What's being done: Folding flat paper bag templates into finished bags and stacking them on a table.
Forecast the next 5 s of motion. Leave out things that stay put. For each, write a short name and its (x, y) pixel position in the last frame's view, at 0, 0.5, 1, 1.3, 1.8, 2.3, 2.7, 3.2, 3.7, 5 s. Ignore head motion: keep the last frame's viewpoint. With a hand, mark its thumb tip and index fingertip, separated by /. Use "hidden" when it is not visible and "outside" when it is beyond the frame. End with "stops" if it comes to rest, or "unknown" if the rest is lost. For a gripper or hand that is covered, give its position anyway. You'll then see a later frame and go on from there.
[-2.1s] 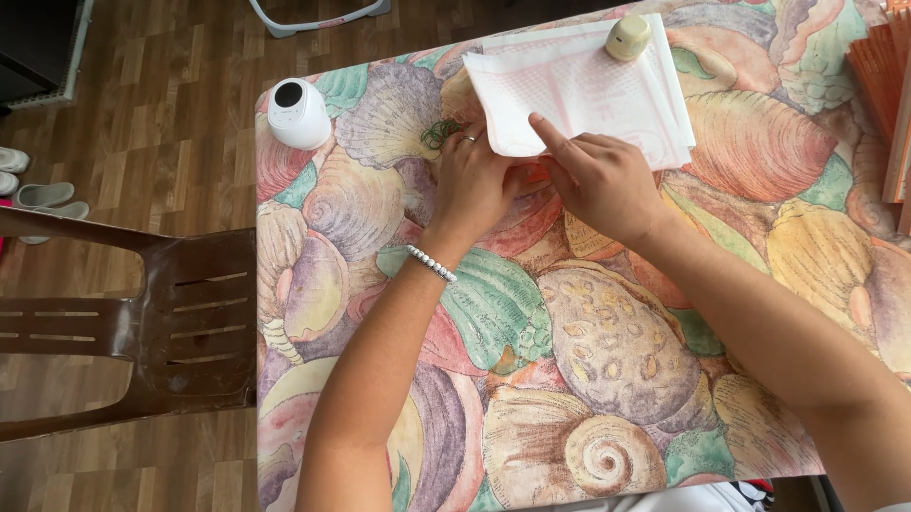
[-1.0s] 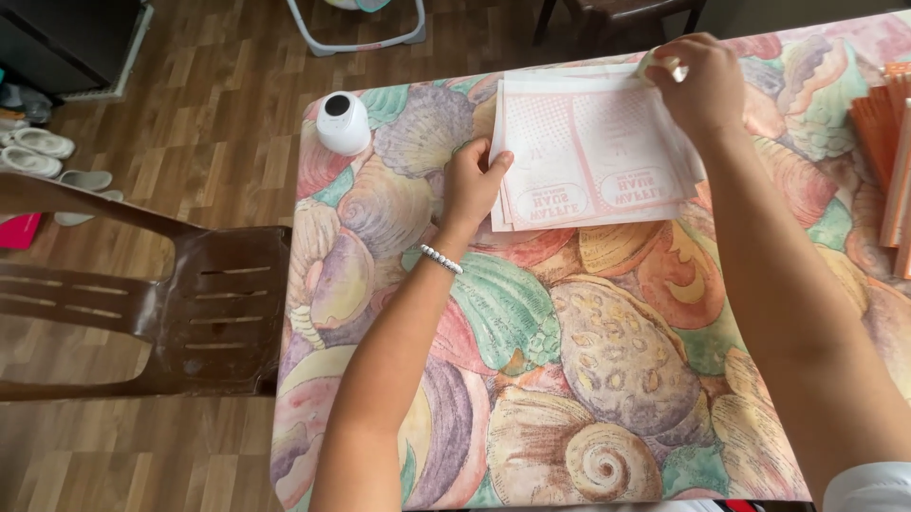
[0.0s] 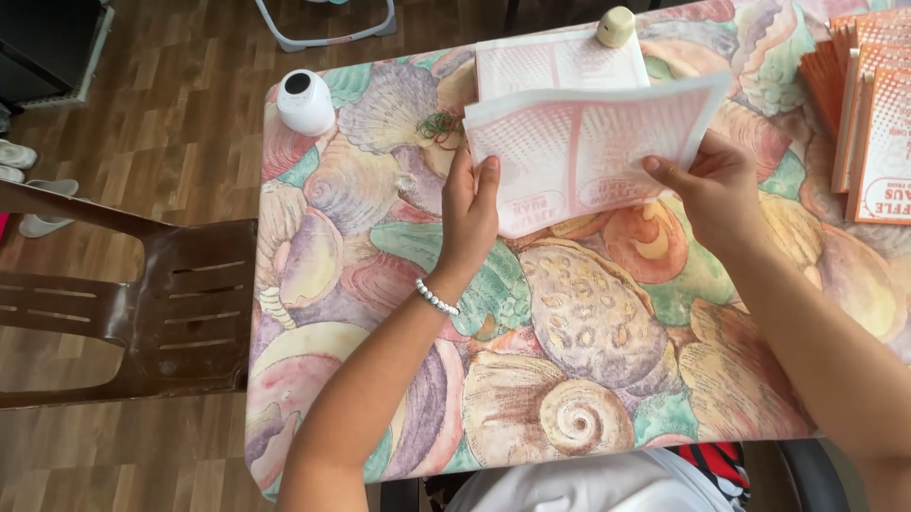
Waffle Haus paper bag template: (581, 156) (590, 158) (592, 165) (591, 157) (595, 158) (595, 159) (595, 156) (594, 159) (595, 155) (642, 337)
left hand: (494, 157)/(493, 125) (492, 161)/(496, 137) (498, 166)/(502, 144) (494, 165)/(500, 151) (499, 168)/(500, 182) (500, 172)/(502, 182) (498, 171)/(497, 189) (494, 170)/(497, 188) (499, 173)/(499, 191) (503, 301)/(512, 284)
right hand: (648, 164)/(653, 140) (648, 177)/(673, 134) (649, 177)/(676, 129) (649, 173)/(671, 149) (651, 173)/(678, 129) (649, 176)/(662, 170) (646, 177)/(660, 168) (646, 180)/(657, 173) (646, 180)/(657, 168) (594, 225)/(591, 229)

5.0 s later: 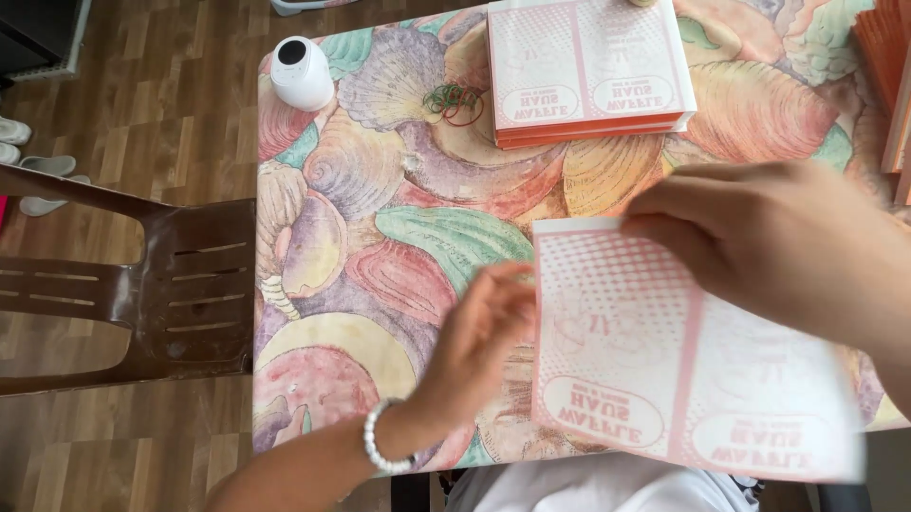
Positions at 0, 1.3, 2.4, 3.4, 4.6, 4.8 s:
Waffle Haus paper bag template: (690, 348) (626, 304) (623, 302) (625, 307) stops
left hand: (530, 305)/(539, 283) (529, 233)/(531, 232) (531, 233)/(532, 232) (546, 238)/(537, 244) (563, 272)/(578, 239) (559, 272)/(580, 235)
right hand: (637, 220)/(631, 224) (586, 232)/(580, 224) (586, 228)/(582, 226) (610, 248)/(584, 236) (642, 248)/(617, 238) (654, 248)/(624, 236)

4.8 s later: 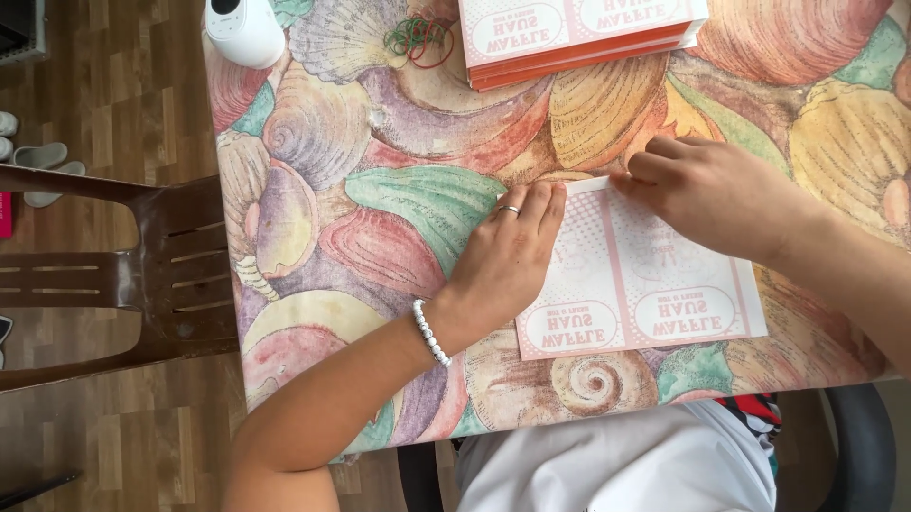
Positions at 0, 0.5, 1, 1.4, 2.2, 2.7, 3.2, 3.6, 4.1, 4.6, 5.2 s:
Waffle Haus paper bag template: (619, 263) (618, 262) (620, 264) (619, 262) (621, 265) (618, 268) (619, 262) (618, 263) (678, 236) (662, 141) (630, 199)
left hand: (540, 227)/(561, 182) (551, 217)/(592, 177) (571, 219)/(607, 172) (580, 217)/(624, 173) (576, 216)/(617, 181) (506, 217)/(541, 188) (516, 215)/(532, 207) (649, 222)/(637, 156) (688, 191)/(674, 174) (558, 160)/(546, 171) (583, 216)/(562, 210)
right hand: (649, 190)/(615, 179) (668, 192)/(632, 180) (693, 180)/(641, 171) (698, 181)/(670, 169) (758, 162)/(734, 171) (733, 171)/(715, 178) (688, 177)/(666, 180) (723, 163)/(694, 171) (892, 70)/(874, 55) (854, 22)/outside (542, 54)/(555, 82)

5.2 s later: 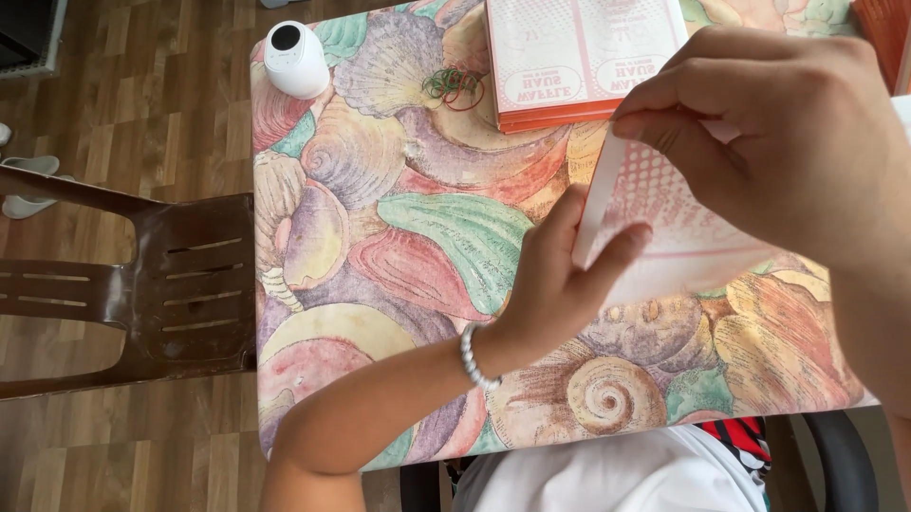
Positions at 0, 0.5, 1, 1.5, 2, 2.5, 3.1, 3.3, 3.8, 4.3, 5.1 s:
Waffle Haus paper bag template: (683, 220) (622, 276) stops
left hand: (640, 234)/(614, 232) (544, 233)/(533, 205) (545, 240)/(531, 199) (547, 238)/(533, 199) (546, 239)/(535, 200) (543, 238)/(532, 202) (542, 239)/(533, 196) (541, 237)/(536, 190) (542, 234)/(553, 180) (544, 240)/(563, 196) (553, 234)/(578, 193)
right hand: (620, 103)/(627, 125) (535, 185)/(535, 178) (542, 190)/(542, 184) (549, 195)/(549, 187) (579, 199)/(584, 201) (570, 199)/(567, 203) (573, 202)/(565, 206) (570, 199)/(563, 205) (568, 204)/(572, 209) (662, 200)/(622, 196) (682, 207)/(673, 218)

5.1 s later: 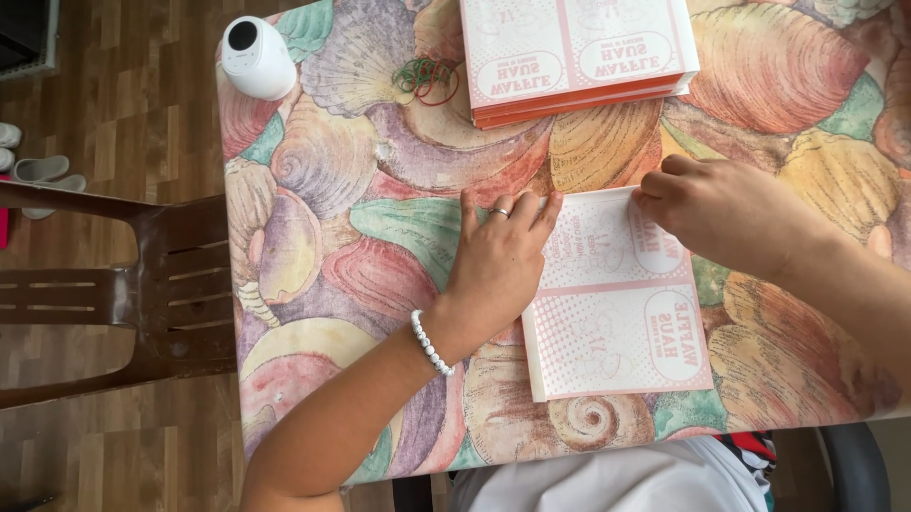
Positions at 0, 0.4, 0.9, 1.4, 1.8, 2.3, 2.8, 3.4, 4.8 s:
Waffle Haus paper bag template: (609, 287) (610, 288) (613, 285) (612, 285) (610, 286) (611, 286) (610, 274) (668, 183) (602, 264)
left hand: (531, 240)/(558, 195) (540, 231)/(571, 191) (546, 240)/(580, 189) (556, 224)/(588, 191) (555, 224)/(590, 194) (548, 222)/(560, 196) (564, 201)/(555, 193) (567, 202)/(581, 182) (599, 223)/(571, 131)
right hand: (676, 204)/(666, 216) (674, 203)/(608, 194) (665, 200)/(598, 190) (666, 199)/(631, 188) (700, 200)/(660, 187) (667, 207)/(645, 194) (680, 195)/(718, 87) (710, 169)/(722, 143) (592, 227)/(585, 135)

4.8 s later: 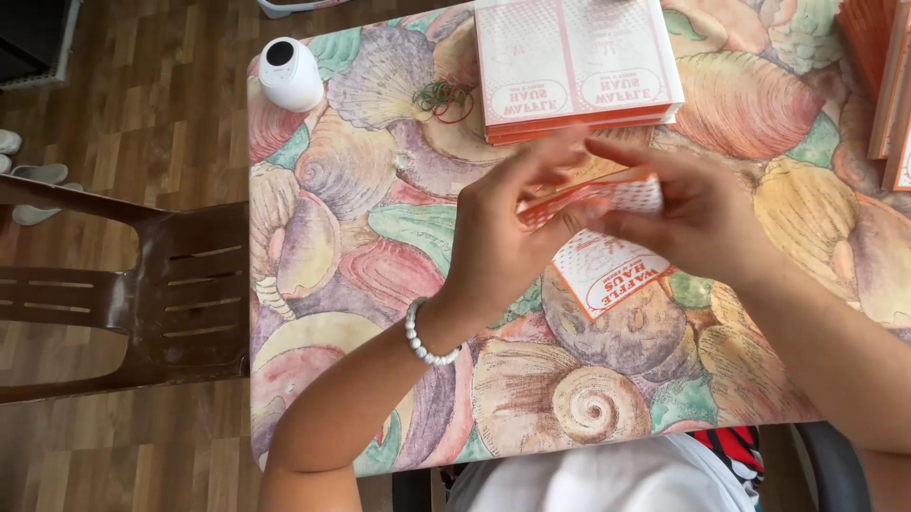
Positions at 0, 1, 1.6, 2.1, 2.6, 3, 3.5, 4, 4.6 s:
Waffle Haus paper bag template: (605, 249) (630, 218) (625, 222) (614, 244) (633, 227) (636, 221) (662, 257) (611, 198) (647, 220)
left hand: (605, 208)/(584, 131) (583, 202)/(590, 179) (574, 193)/(578, 174) (568, 212)/(582, 210) (568, 196)/(574, 191) (570, 197)/(580, 192) (588, 209)/(594, 202) (551, 201)/(551, 193) (587, 246)/(607, 210)
right hand: (595, 222)/(590, 142) (636, 208)/(656, 159) (658, 245)/(696, 118) (648, 284)/(658, 245) (689, 241)/(707, 160) (721, 210)/(722, 181) (696, 153)/(713, 154) (566, 239)/(585, 237) (621, 276)/(602, 273)

